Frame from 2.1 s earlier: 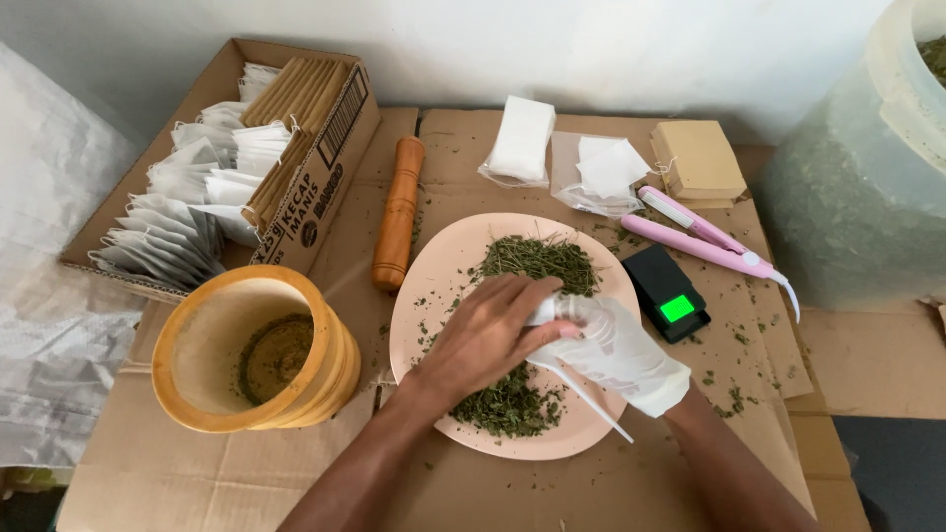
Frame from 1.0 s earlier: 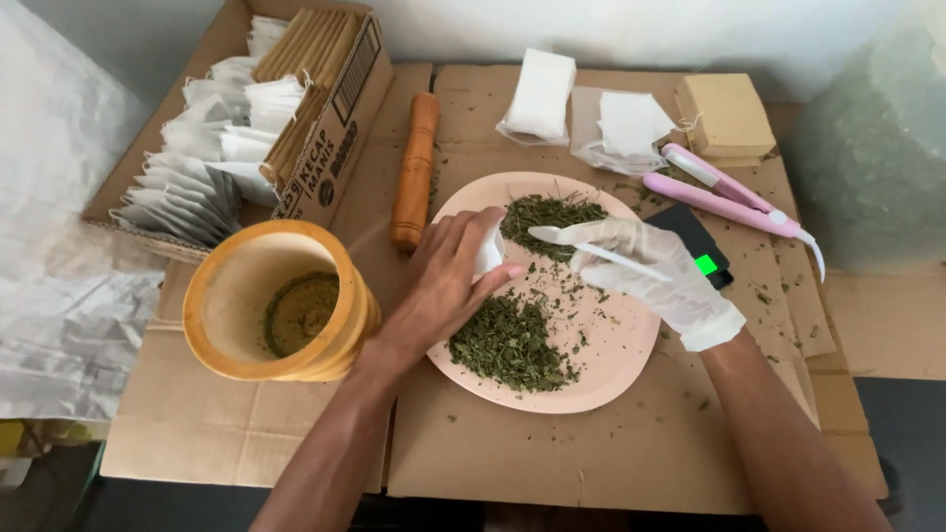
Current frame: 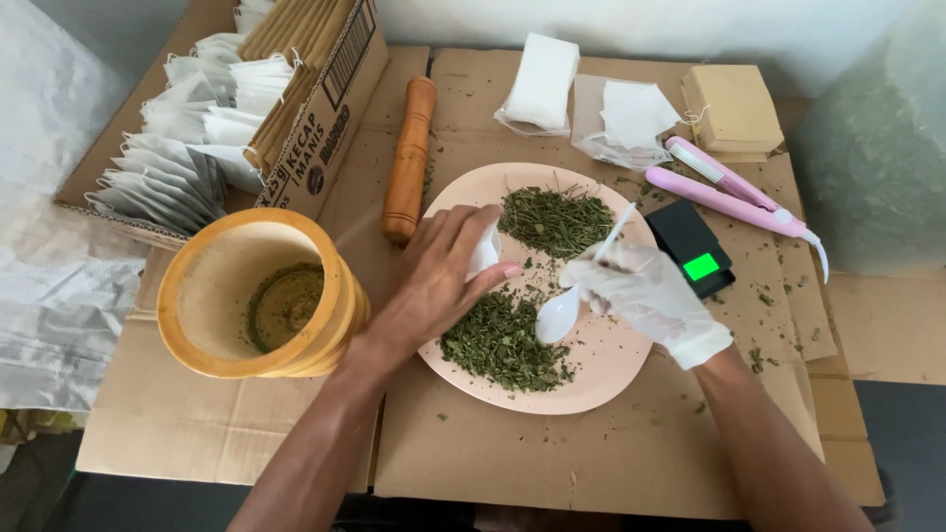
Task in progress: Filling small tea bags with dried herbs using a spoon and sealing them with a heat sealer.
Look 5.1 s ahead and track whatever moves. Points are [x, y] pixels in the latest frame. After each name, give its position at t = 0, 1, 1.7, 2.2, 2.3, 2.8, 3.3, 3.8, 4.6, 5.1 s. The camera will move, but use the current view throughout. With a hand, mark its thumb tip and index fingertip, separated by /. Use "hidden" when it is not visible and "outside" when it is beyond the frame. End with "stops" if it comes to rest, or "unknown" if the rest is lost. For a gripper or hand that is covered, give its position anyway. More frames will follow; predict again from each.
white plastic spoon: [582, 281] [621, 244] [603, 261] [570, 288] [581, 289] [584, 283] [616, 256] [593, 274] [565, 286] [626, 234]
white tea bag with string: [485, 251] [505, 266] [525, 282] [527, 281] [524, 280] [518, 274] [489, 252] [495, 255] [496, 258] [507, 268]
left hand: [517, 271]/[501, 211] [539, 299]/[528, 225] [552, 314]/[544, 241] [551, 313]/[544, 242] [550, 312]/[541, 236] [543, 307]/[540, 240] [522, 285]/[510, 217] [522, 287]/[510, 221] [524, 289]/[512, 229] [541, 302]/[528, 231]
right hand: [564, 272]/[571, 270] [620, 231]/[607, 234] [585, 259]/[574, 252] [558, 296]/[554, 274] [588, 292]/[582, 277] [570, 283]/[567, 270] [633, 221]/[615, 239] [600, 241]/[585, 258] [582, 261]/[561, 282] [663, 208]/[622, 223]

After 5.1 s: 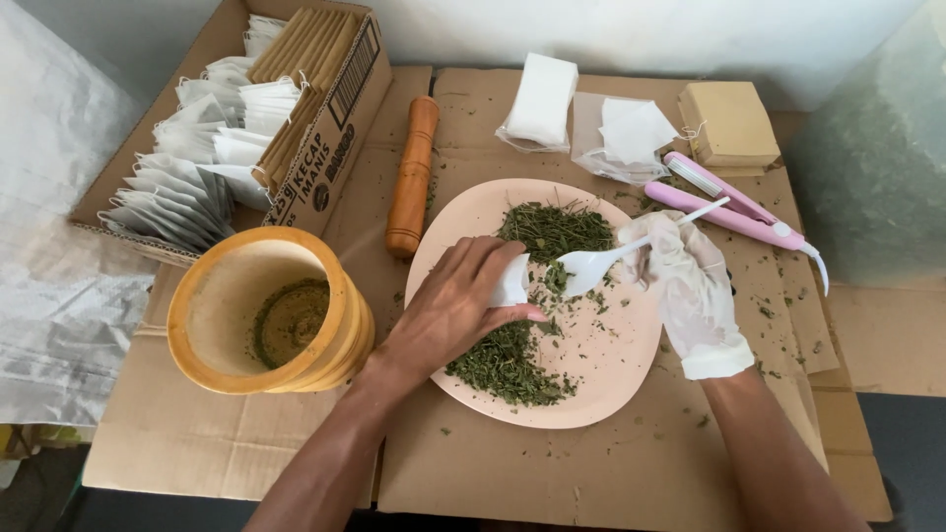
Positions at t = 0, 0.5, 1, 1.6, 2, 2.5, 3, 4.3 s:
white plastic spoon: [627, 248] [588, 282] [594, 279] [562, 287] [564, 294] [620, 249] [597, 272] [575, 287]
white tea bag with string: [510, 282] [523, 288] [515, 280] [498, 269] [502, 274] [503, 275] [519, 288] [527, 302]
left hand: [544, 316]/[530, 246] [555, 326]/[540, 260] [543, 317]/[531, 246] [527, 298]/[512, 236] [525, 302]/[522, 240] [532, 305]/[520, 241] [552, 325]/[542, 252] [554, 335]/[556, 257]
right hand: [662, 223]/[622, 238] [603, 279]/[580, 279] [601, 281]/[583, 268] [577, 273]/[563, 277] [580, 274]/[568, 283] [645, 231]/[624, 237] [607, 270]/[584, 272] [599, 277]/[582, 269]

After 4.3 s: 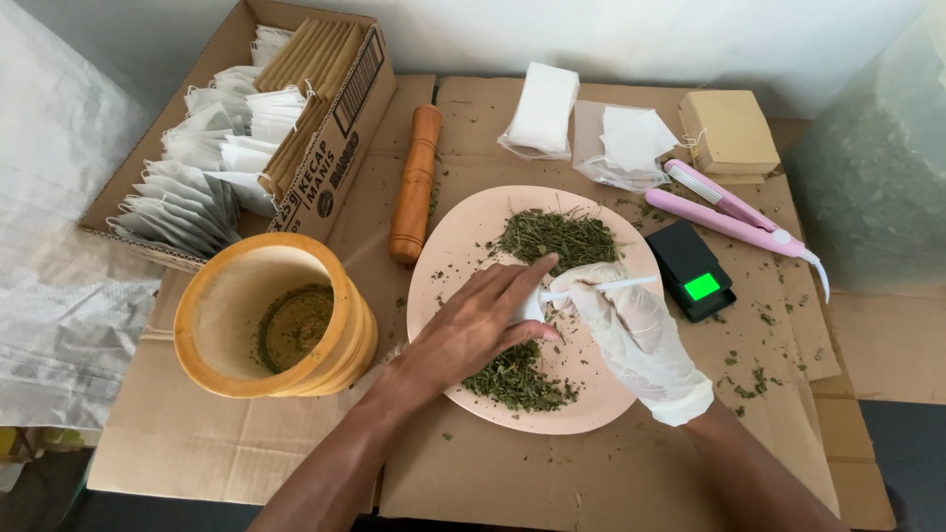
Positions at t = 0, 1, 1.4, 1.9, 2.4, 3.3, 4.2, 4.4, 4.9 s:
white plastic spoon: [576, 291] [581, 309] [592, 305] [630, 258] [621, 262] [586, 280] [610, 259] [631, 250] [590, 284]
white tea bag with string: [529, 306] [526, 290] [516, 278] [508, 269] [489, 256] [490, 256] [498, 264] [505, 268] [521, 286]
left hand: [555, 339]/[558, 262] [549, 317]/[546, 256] [537, 307]/[528, 247] [527, 294]/[516, 238] [516, 280]/[494, 228] [516, 277]/[494, 228] [525, 289]/[511, 232] [529, 299]/[511, 238] [549, 317]/[538, 254]
right hand: [600, 282]/[583, 274] [582, 319]/[584, 307] [594, 314]/[603, 304] [638, 252]/[628, 249] [631, 262]/[621, 255] [607, 276]/[590, 272] [644, 251]/[618, 247] [667, 236]/[645, 234] [605, 283]/[583, 275]

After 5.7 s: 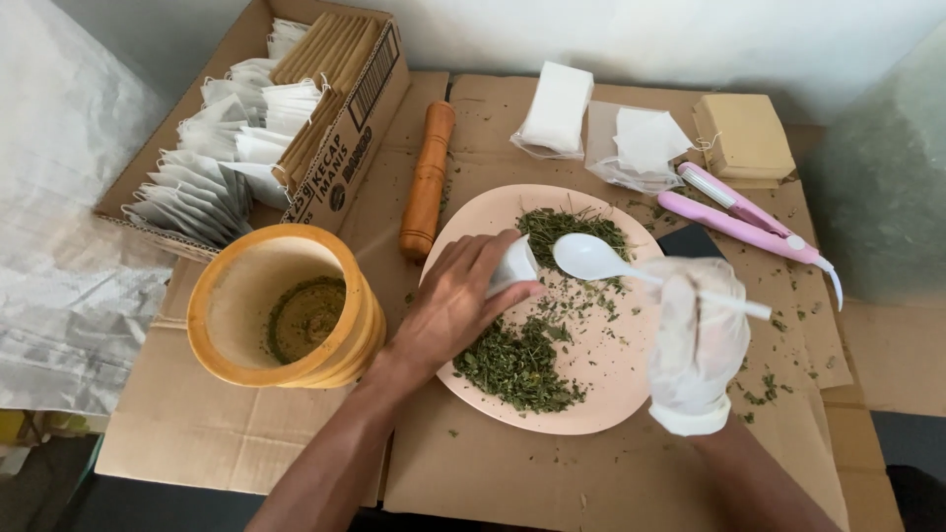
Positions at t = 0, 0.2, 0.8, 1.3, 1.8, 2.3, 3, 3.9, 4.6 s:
white plastic spoon: [647, 276] [597, 275] [555, 313] [571, 296] [643, 253] [613, 269] [602, 282] [576, 354] [576, 354]
white tea bag with string: [514, 265] [503, 256] [506, 258] [506, 258] [515, 269] [524, 277] [517, 267] [526, 280] [549, 280]
left hand: [538, 293]/[525, 234] [528, 281]/[508, 225] [534, 283]/[516, 229] [533, 286]/[514, 228] [543, 301]/[527, 234] [543, 308]/[535, 246] [538, 295]/[523, 237] [549, 307]/[536, 243] [531, 277]/[530, 269]
right hand: [667, 281]/[645, 270] [620, 270]/[602, 266] [574, 304]/[562, 303] [597, 280]/[579, 283] [674, 240]/[652, 237] [630, 269]/[605, 272] [621, 297]/[607, 284] [576, 303]/[574, 261] [567, 293]/[552, 259]

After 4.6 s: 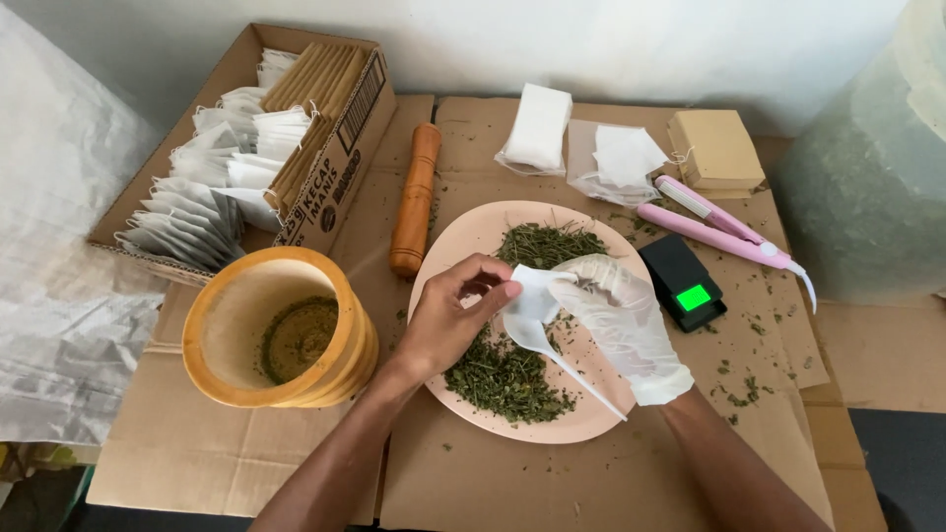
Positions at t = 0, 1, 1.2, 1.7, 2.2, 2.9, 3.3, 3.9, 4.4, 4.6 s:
white tea bag with string: [535, 293] [543, 285] [543, 285] [550, 303] [550, 293] [537, 275] [544, 267] [552, 278] stops
left hand: [517, 290]/[515, 282] [525, 300]/[522, 284] [522, 295]/[520, 288] [529, 311]/[532, 308] [527, 304]/[536, 289] [525, 301]/[526, 289] [524, 306]/[525, 297] [526, 307]/[528, 304] [525, 301]/[529, 282] [520, 297]/[527, 289]
right hand: [553, 305]/[537, 272] [556, 316]/[544, 283] [555, 323]/[536, 286] [534, 309]/[541, 295] [543, 317]/[543, 288] [541, 310]/[553, 297] [540, 302]/[546, 292] [544, 298]/[542, 279] [533, 311]/[545, 300] [538, 311]/[549, 295]

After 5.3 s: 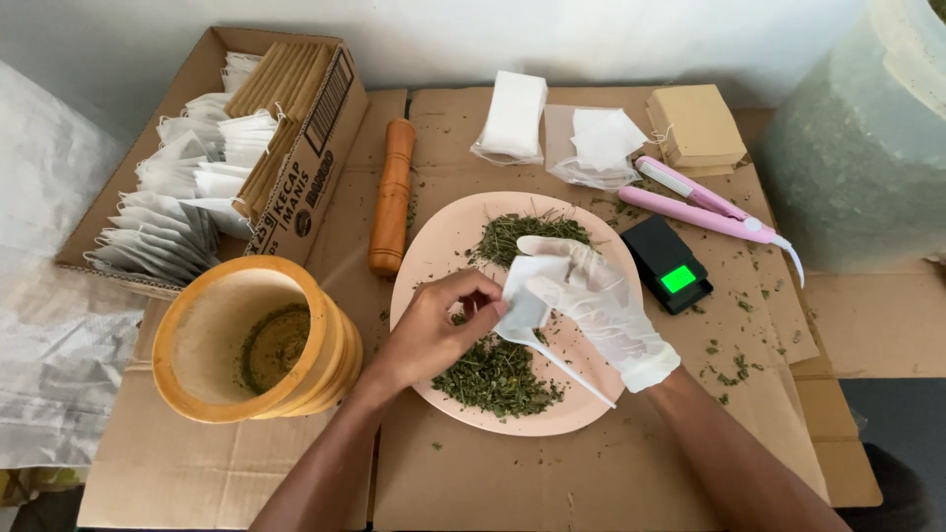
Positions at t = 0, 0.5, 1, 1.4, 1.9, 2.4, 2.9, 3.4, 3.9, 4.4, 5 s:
white tea bag with string: [532, 291] [532, 298] [526, 291] [527, 290] [520, 283] [508, 269] [491, 262] [492, 252] [491, 249] [522, 294] [515, 290]
left hand: [499, 307]/[510, 308] [495, 304]/[503, 303] [491, 294]/[496, 302] [492, 295]/[499, 302] [487, 288]/[493, 293] [476, 278]/[482, 282] [455, 262]/[460, 267] [454, 260]/[460, 267] [453, 262]/[459, 264] [506, 312]/[505, 274] [497, 306]/[497, 249]
right hand: [530, 291]/[532, 247] [544, 271]/[544, 251] [545, 272]/[551, 219] [544, 270]/[545, 258] [558, 262]/[555, 249] [563, 251]/[559, 240] [566, 251]/[561, 240] [579, 237]/[584, 228] [578, 239]/[577, 228] [528, 275]/[522, 238] [522, 279]/[519, 257]

